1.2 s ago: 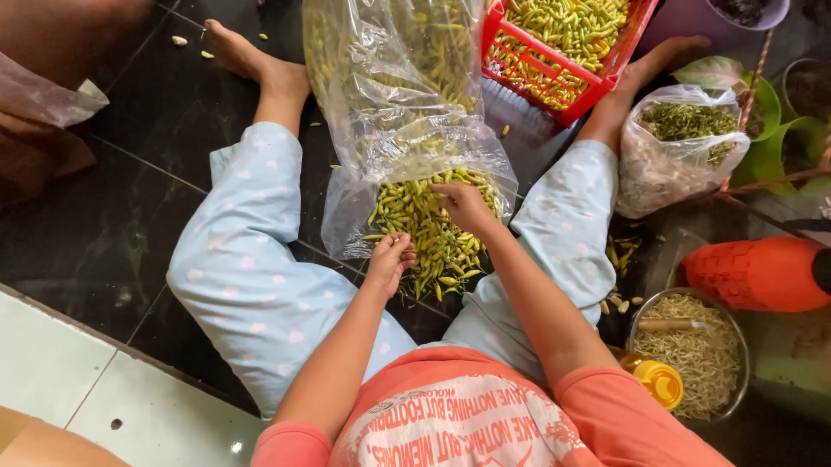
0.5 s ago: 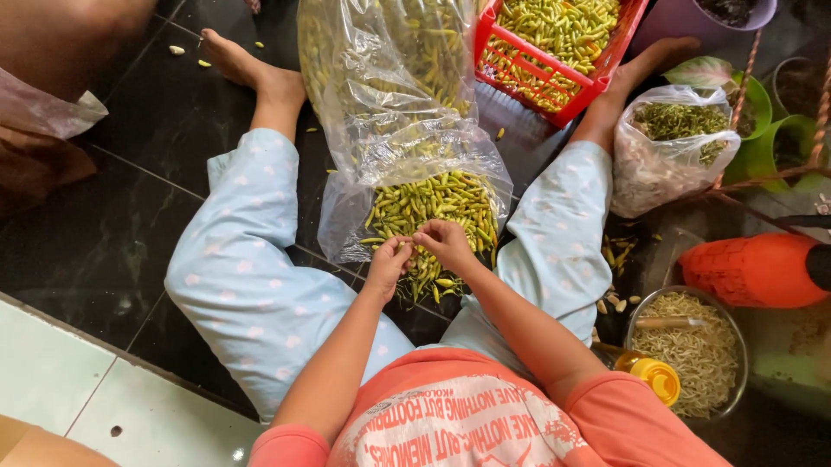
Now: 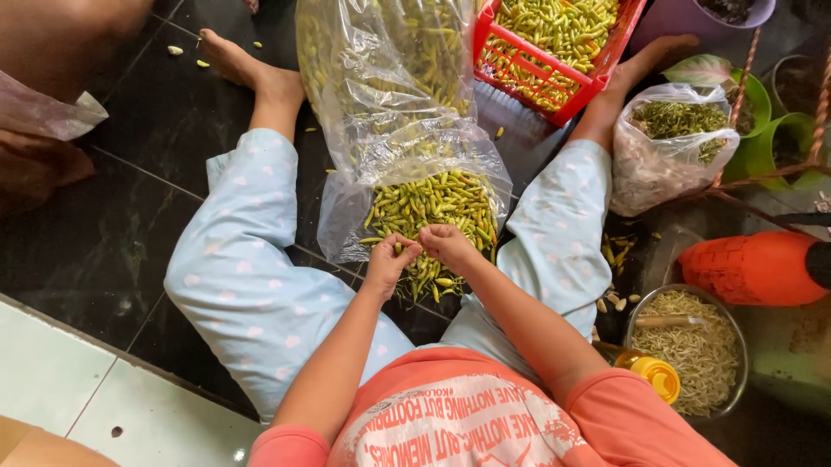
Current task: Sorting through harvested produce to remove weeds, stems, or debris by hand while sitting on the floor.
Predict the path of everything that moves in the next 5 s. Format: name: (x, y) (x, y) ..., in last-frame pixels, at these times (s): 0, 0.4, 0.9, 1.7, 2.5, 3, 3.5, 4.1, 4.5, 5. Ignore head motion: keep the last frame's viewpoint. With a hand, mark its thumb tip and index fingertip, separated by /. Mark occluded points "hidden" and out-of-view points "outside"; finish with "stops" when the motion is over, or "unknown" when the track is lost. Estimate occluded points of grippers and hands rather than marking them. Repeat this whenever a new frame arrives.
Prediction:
left hand: (420, 246)/(414, 244) (403, 238)/(400, 240) (426, 252)/(420, 246) (408, 237)/(409, 237) (427, 256)/(426, 257) (405, 233)/(401, 237) (421, 244)/(413, 243) (402, 235)/(405, 237) (395, 232)/(395, 232) (404, 238)/(400, 235)
right hand: (419, 231)/(422, 240) (426, 202)/(432, 195) (423, 237)/(432, 246) (410, 243)/(414, 242) (420, 242)/(423, 246) (450, 277)/(449, 279) (415, 252)/(420, 249) (454, 254)/(496, 220) (444, 225)/(453, 202) (443, 212)/(438, 186)

